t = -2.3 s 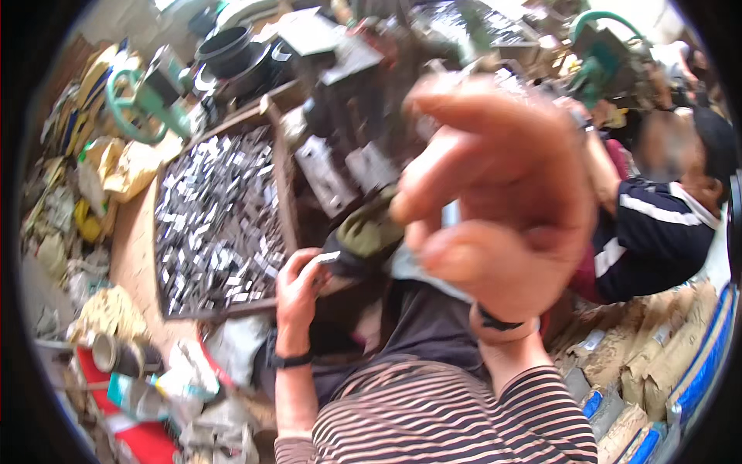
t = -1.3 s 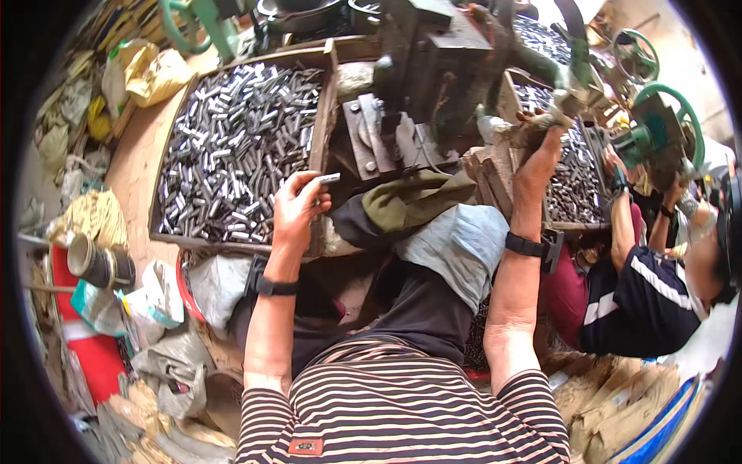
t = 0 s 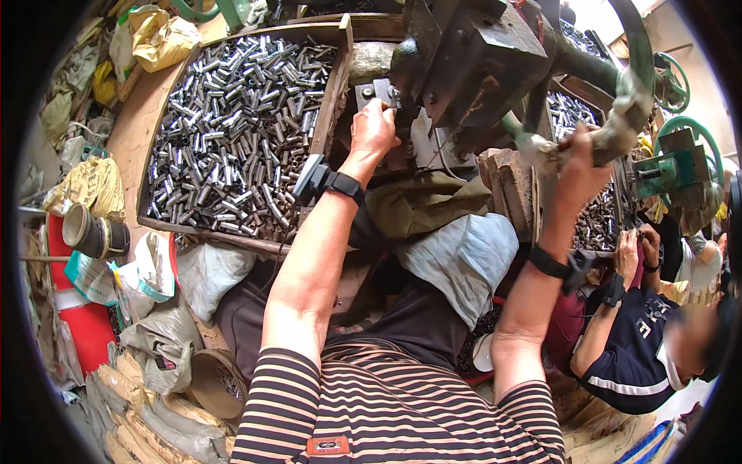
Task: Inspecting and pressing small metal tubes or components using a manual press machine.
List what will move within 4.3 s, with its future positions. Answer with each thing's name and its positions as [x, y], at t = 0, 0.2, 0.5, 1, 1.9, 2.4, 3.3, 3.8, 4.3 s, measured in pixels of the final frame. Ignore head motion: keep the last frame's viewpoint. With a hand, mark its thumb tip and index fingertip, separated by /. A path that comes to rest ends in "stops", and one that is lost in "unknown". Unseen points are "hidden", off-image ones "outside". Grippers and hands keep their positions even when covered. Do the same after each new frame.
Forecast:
press handwheel with cloth-wrapped rim: [589, 79] [590, 78] [593, 73] [589, 86] [590, 91] [597, 63] [583, 84] [587, 92] [580, 79]
left hand: [392, 110]/[390, 113] [381, 109]/[377, 112] [370, 105]/[368, 104] [393, 104]/[392, 110] [393, 105]/[390, 110] [375, 105]/[376, 104] [356, 124]/[347, 116] [212, 254]/[209, 247] [220, 257]/[214, 250]
right hand: [579, 125]/[580, 126] [567, 122]/[569, 123] [593, 98]/[596, 105] [565, 131]/[568, 131] [569, 127]/[570, 129] [596, 91]/[593, 97] [556, 115]/[556, 119] [552, 130]/[554, 129] [548, 118]/[554, 110]

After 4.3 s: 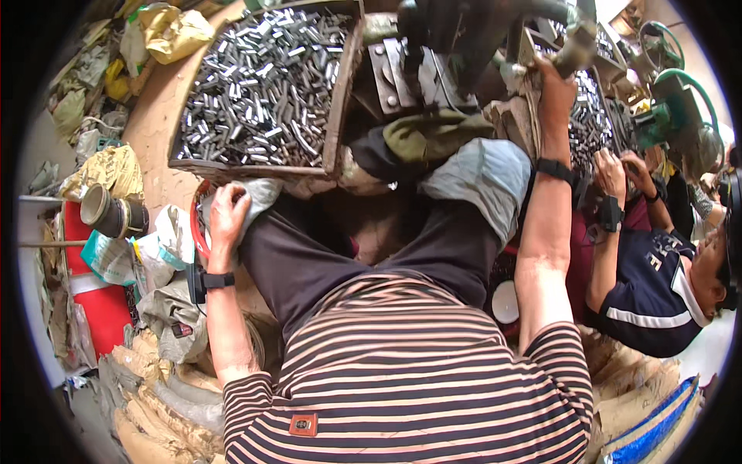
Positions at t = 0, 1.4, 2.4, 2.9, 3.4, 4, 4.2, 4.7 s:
left hand: [247, 193]/[242, 187] [185, 152]/[174, 146] [185, 152]/[173, 146] [232, 149]/[224, 139] [321, 176]/[317, 163] [287, 148]/[284, 143] [286, 149]/[283, 142] [312, 139]/[314, 133]
right hand: [537, 56]/[542, 51] [331, 131]/[357, 107] [339, 121]/[349, 105] [352, 107]/[365, 100] [360, 105]/[370, 105] [375, 139]/[382, 129] [461, 162]/[472, 152] [646, 286]/[656, 287]

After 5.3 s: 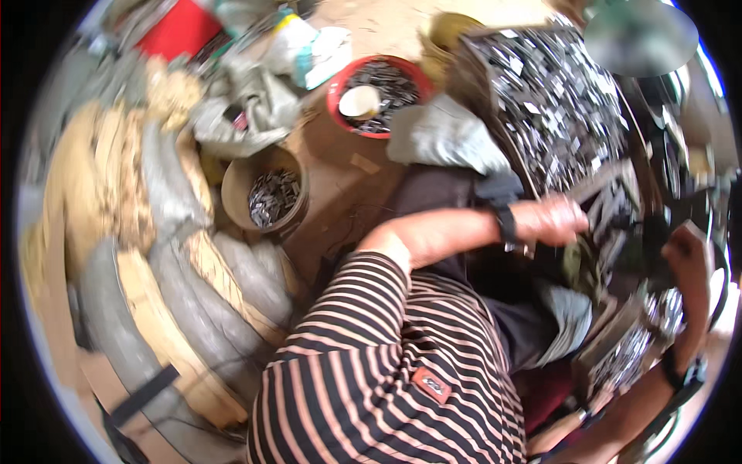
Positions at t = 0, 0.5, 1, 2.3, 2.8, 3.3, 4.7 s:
left hand: [572, 240]/[573, 230] [589, 230]/[593, 220] [551, 184]/[551, 173] [518, 146]/[516, 140] [541, 163]/[544, 159] [531, 174]/[536, 165] [543, 154]/[542, 156]
right hand: [670, 256]/[674, 247] [587, 196]/[589, 190] [568, 178]/[569, 174] [545, 235]/[550, 231] [558, 220]/[562, 218] [555, 218]/[561, 217] [541, 164]/[551, 163]

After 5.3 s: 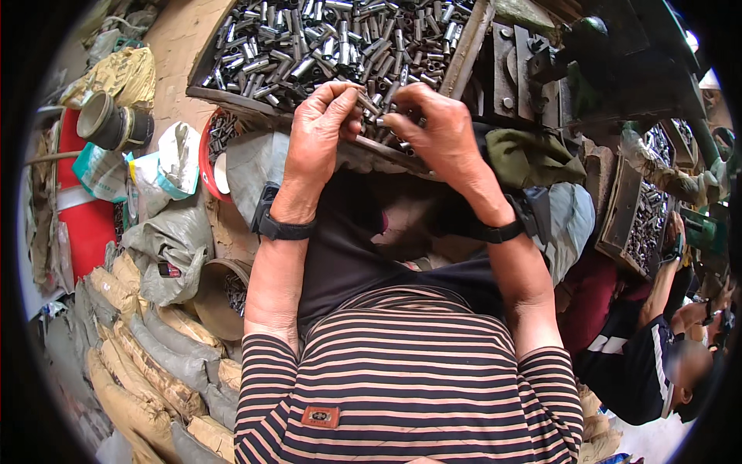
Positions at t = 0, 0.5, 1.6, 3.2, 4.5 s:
small metal tube: [366, 102] [316, 103] hidden hidden hidden
left hand: [355, 94]/[362, 91] [293, 93]/[306, 88] [409, 110]/[412, 97] [418, 111]/[425, 102] [422, 123]/[429, 113]
right hand: [392, 115]/[403, 102] [404, 117]/[411, 114] [469, 117]/[473, 104] [474, 112]/[469, 118] [464, 132]/[466, 125]

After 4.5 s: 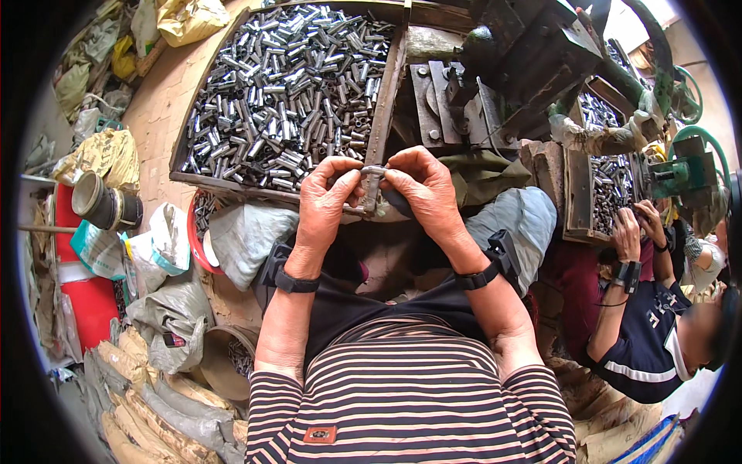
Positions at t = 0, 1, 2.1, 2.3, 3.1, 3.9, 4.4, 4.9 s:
small metal tube: [371, 172] [372, 176] [301, 172] hidden hidden hidden hidden hidden
small metal tube: hidden hidden hidden hidden hidden hidden [325, 153] [357, 168]
left hand: [354, 174]/[359, 164] [359, 176]/[364, 172] [292, 153]/[303, 151] [321, 147]/[326, 147] [362, 126]/[352, 119] [308, 143]/[312, 148] [317, 154]/[320, 150] [341, 165]/[345, 160]
right hand: [389, 172]/[391, 165] [388, 188]/[393, 185] [378, 175]/[383, 171] [376, 168]/[382, 163] [386, 150]/[393, 146] [356, 89]/[360, 79] [359, 145]/[363, 144] [380, 166]/[377, 163]

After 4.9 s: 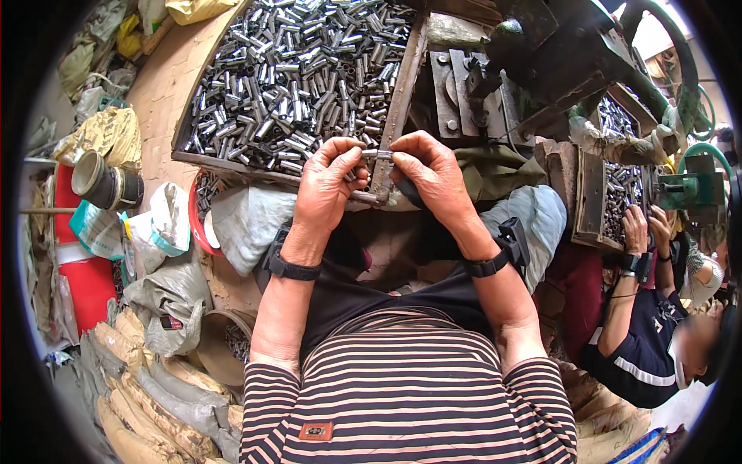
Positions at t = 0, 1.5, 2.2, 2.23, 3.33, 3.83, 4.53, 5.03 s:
press handwheel with cloth-wrapped rim: [635, 84] [635, 84] [635, 84] [635, 84] [635, 84] [635, 84] [635, 84] [643, 105]
small metal tube: [371, 154] [299, 161] hidden hidden hidden hidden hidden hidden
short metal pin: hidden hidden [389, 133] [391, 139] [448, 181] [469, 197] hidden hidden
small metal tube: hidden hidden hidden hidden [435, 179] [460, 195] [464, 203] [449, 123]
left hand: [354, 150]/[358, 146] [288, 142]/[297, 134] [331, 152]/[326, 149] [329, 152]/[324, 149] [422, 178]/[425, 168] [451, 195]/[452, 190] [462, 203]/[463, 198] [442, 120]/[438, 119]
right hand: [396, 154]/[392, 150] [353, 127]/[357, 116] [406, 138]/[405, 128] [410, 144]/[408, 134] [463, 178]/[460, 176] [475, 196]/[472, 196] [480, 201]/[475, 199] [631, 165]/[627, 152]

